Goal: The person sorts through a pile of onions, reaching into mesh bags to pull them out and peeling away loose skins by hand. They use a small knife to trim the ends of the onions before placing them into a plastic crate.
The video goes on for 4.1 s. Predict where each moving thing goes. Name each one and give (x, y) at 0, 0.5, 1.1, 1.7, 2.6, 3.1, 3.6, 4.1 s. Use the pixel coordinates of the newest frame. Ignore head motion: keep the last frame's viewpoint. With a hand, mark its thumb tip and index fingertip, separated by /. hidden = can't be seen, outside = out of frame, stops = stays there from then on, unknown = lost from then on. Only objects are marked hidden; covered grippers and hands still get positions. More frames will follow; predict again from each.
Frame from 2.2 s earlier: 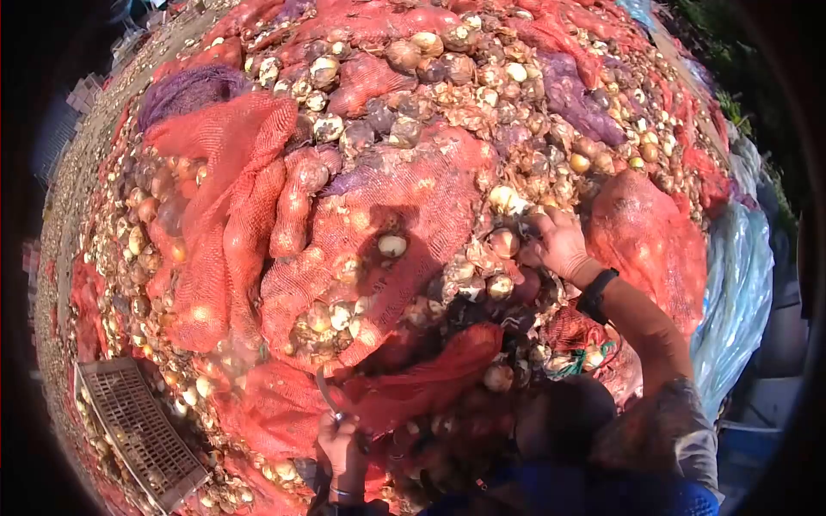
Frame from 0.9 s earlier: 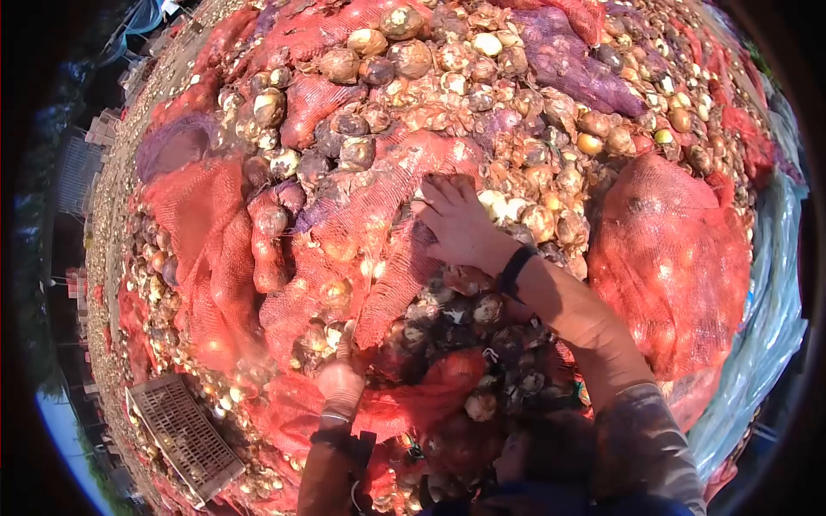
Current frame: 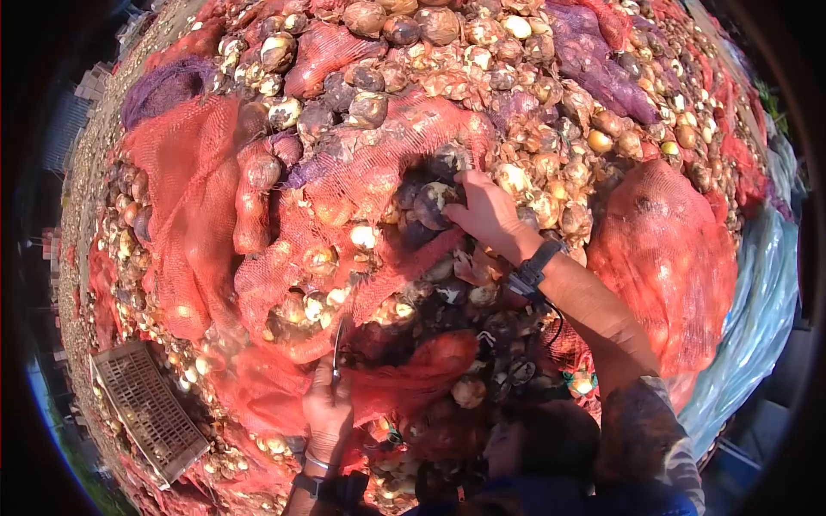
small knife: (338, 348) (316, 391) (426, 120) (304, 284) (307, 389) (320, 400) (321, 408) hidden
red mesh onion bag: (355, 232) (331, 247) (350, 199) (345, 220) (353, 234) stops
large brown onion: hidden hidden hidden hidden (449, 161) (431, 154) (343, 244) (92, 442)
left hand: (344, 378)/(333, 355) (326, 421)/(316, 401) (441, 139)/(440, 123) (307, 309)/(299, 284) (320, 416)/(307, 393) (323, 427)/(314, 407) (327, 441)/(317, 425) (337, 471)/(323, 447)
right hand: (450, 216)/(458, 184) (440, 272)/(429, 241) (476, 235)/(481, 206) (476, 239)/(481, 209) (482, 205)/(469, 164) (439, 178)/(442, 133) (343, 219)/(330, 213) (90, 434)/(92, 423)

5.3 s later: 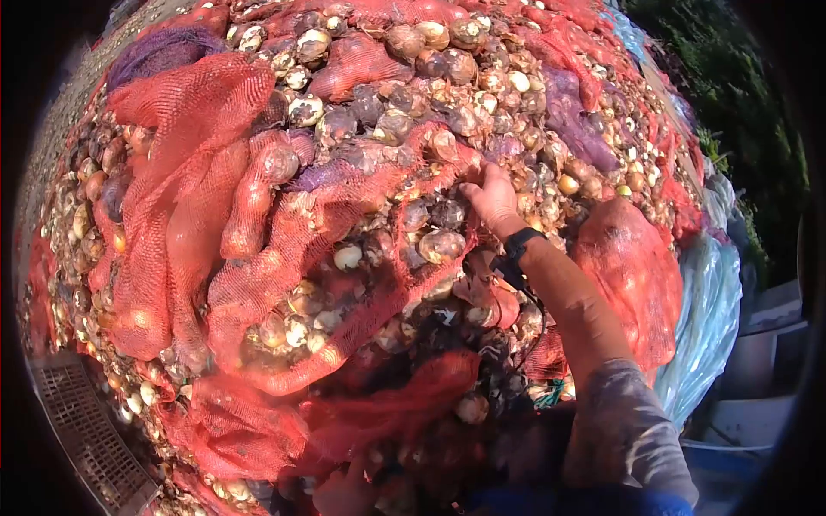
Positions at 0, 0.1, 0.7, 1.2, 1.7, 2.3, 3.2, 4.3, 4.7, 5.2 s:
red mesh onion bag: (329, 258) (327, 261) (336, 256) (335, 263) (326, 262) (340, 250) (306, 269) stops
left hand: (370, 485)/(363, 460) (369, 483)/(360, 456) (368, 473)/(357, 441) (373, 468)/(360, 439) (371, 465)/(362, 434) (370, 464)/(362, 432) (365, 469)/(357, 440) (348, 499)/(346, 493) (361, 497)/(360, 493) (382, 491)/(378, 489)
right hand: (467, 185)/(482, 171) (458, 180)/(475, 162) (485, 164)/(478, 156) (450, 169)/(477, 153) (484, 170)/(478, 162) (486, 168)/(488, 155) (459, 198)/(454, 162) unknown

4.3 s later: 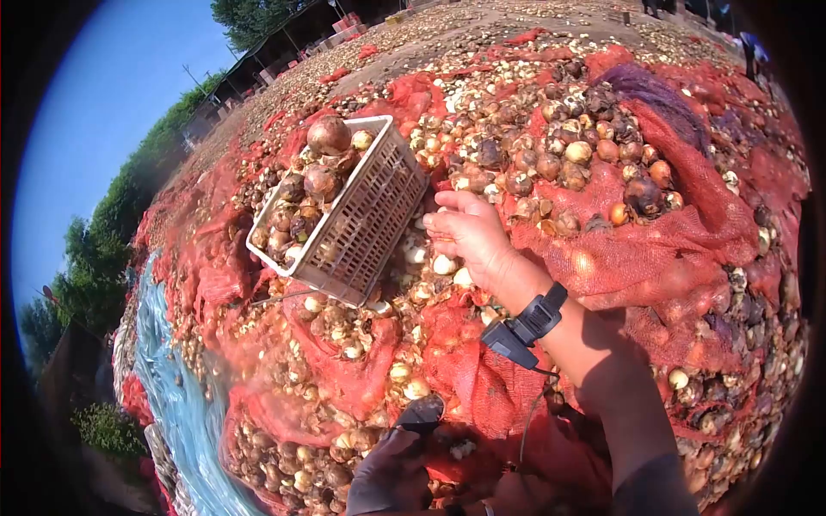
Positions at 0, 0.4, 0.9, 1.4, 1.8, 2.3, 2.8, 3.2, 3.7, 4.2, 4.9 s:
red mesh onion bag: (658, 348) (658, 348) (658, 348) (647, 363) (659, 357) stops
reddish-brown onion: (328, 135) (319, 190) stops
pale yellow onion: hidden hidden hidden (699, 353) (699, 353) (692, 365) (681, 382) (510, 280) (372, 137) stops
left hand: (534, 495)/(535, 491) (539, 502)/(538, 499) (550, 511)/(548, 508) (542, 512)/(542, 508) (544, 511)/(551, 505) (539, 514)/(545, 506) (541, 514)/(537, 511) (522, 505)/(519, 502) (525, 510)/(522, 506) outside/(552, 512) (545, 511)/(554, 504)
right hand: (428, 218)/(436, 201) (652, 393)/(644, 388) (684, 417)/(682, 412) (710, 347)/(712, 334) (725, 322)/(727, 312) (693, 353)/(707, 352) (689, 372)/(676, 361) (522, 262)/(507, 259) (597, 397)/(591, 391) (705, 369)/(710, 368) (711, 369)/(710, 374)

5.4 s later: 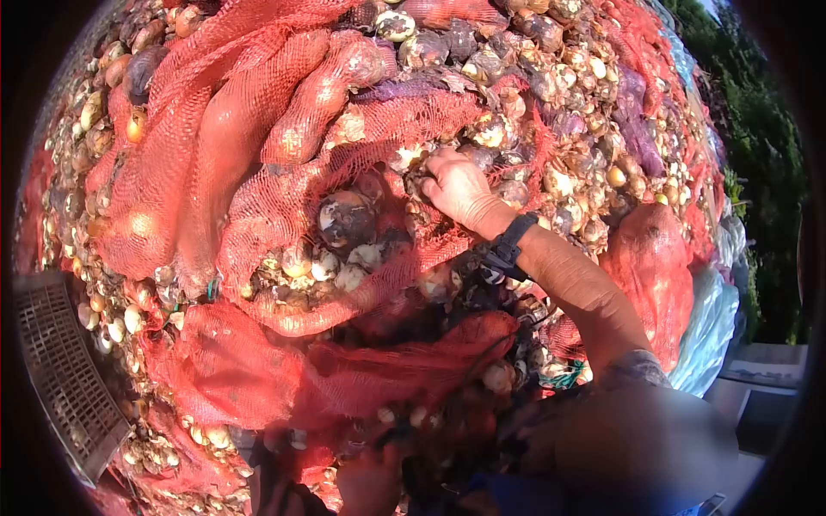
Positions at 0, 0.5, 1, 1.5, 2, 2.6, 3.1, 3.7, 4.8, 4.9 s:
dark purple onion: (346, 219) (346, 219) (346, 219) (346, 219) hidden hidden (374, 257) hidden (74, 399) hidden
left hand: (398, 464)/(400, 450) (396, 468)/(392, 439) (391, 465)/(395, 448) (396, 463)/(395, 451) (386, 469)/(384, 464) (385, 467)/(382, 464) (390, 467)/(386, 463) (387, 469)/(385, 471) (363, 481)/(362, 478) (361, 477)/(359, 474)
right hand: (426, 181)/(432, 169) (407, 147)/(414, 154) (391, 168)/(413, 168) (369, 179)/(379, 172) (246, 329)/(231, 330) (158, 344)/(162, 340) (389, 235)/(382, 203) (358, 269)/(344, 233) unknown

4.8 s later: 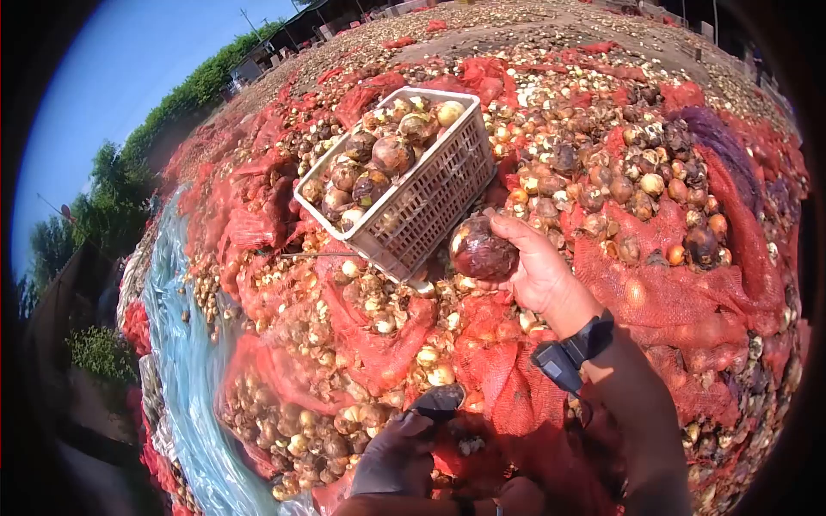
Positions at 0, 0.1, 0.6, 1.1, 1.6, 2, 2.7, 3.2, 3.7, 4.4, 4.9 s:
red mesh onion bag: (671, 374) (671, 374) (671, 374) (671, 374) (671, 374) (675, 400) (668, 392) (658, 398) stops
dark purple onion: (484, 249) (408, 157) (299, 200) hidden hidden hidden hidden hidden hidden hidden hidden
left hand: (528, 512)/(522, 510) (534, 509)/(529, 507) (534, 514)/(527, 513) outside/(534, 512) outside/(550, 512) (537, 513)/(555, 509) (533, 510)/(545, 506) (546, 509)/(569, 501) (538, 508)/(558, 499) (544, 510)/(564, 504) (543, 514)/(555, 507)
right hand: (497, 221)/(485, 221) (450, 150)/(440, 151) (585, 367)/(583, 371) (649, 450)/(651, 442) (721, 436)/(734, 438) (666, 440)/(678, 424) (747, 395)/(752, 380) (720, 445)/(728, 439) (695, 472)/(695, 468) outside outside

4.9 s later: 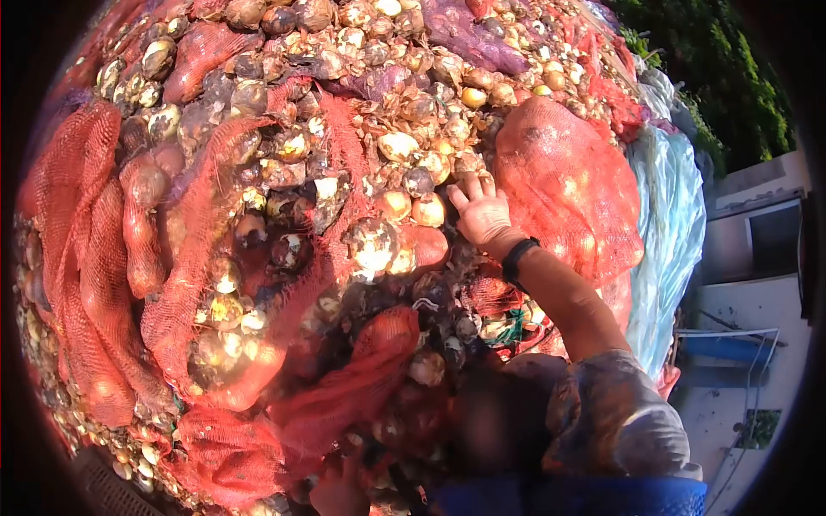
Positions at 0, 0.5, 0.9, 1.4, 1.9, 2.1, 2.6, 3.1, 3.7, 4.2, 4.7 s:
tan papery onion: hidden hidden hidden hidden hidden hidden hidden (437, 190) (422, 204) (412, 212) (422, 207)
orange onion: (427, 210) (428, 209) (429, 208) (430, 206) (377, 271) stops
left hand: (353, 477)/(347, 453) (368, 470)/(354, 466) (361, 468)/(348, 468) (359, 460)/(347, 447) (359, 458)/(347, 444) (359, 458)/(348, 443) (362, 452)/(351, 436) (357, 460)/(346, 442) (352, 472)/(354, 446) (358, 472)/(358, 449) (354, 474)/(359, 451)
right hand: (459, 211)/(451, 192) (417, 203)/(417, 175) (398, 228)/(396, 201) (392, 250)/(391, 218) (424, 222)/(412, 207) (422, 223)/(420, 209) (423, 179)/(428, 156) (427, 173)/(430, 165) (423, 224)/(426, 198) (417, 228)/(407, 210) (443, 235)/(442, 217)

